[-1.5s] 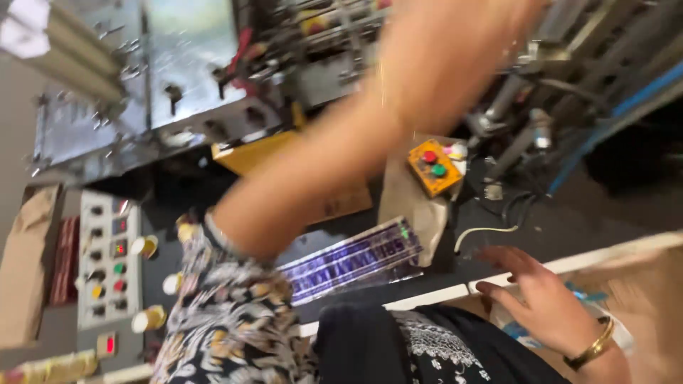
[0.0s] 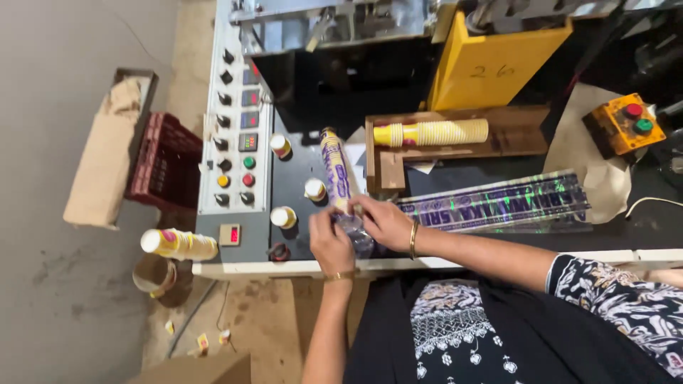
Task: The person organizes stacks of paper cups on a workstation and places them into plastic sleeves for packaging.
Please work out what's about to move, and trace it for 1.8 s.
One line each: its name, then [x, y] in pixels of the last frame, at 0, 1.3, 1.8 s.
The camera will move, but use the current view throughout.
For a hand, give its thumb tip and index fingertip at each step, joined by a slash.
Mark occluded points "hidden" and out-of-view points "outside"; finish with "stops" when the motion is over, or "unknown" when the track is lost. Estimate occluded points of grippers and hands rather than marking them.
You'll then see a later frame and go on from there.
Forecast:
purple-printed plastic sleeve filled with cups: [340, 187] [680, 300] [660, 294]
left hand: [335, 222]/[335, 207] [455, 148]/[476, 141] [441, 149]/[466, 141]
right hand: [364, 219]/[351, 204] outside outside

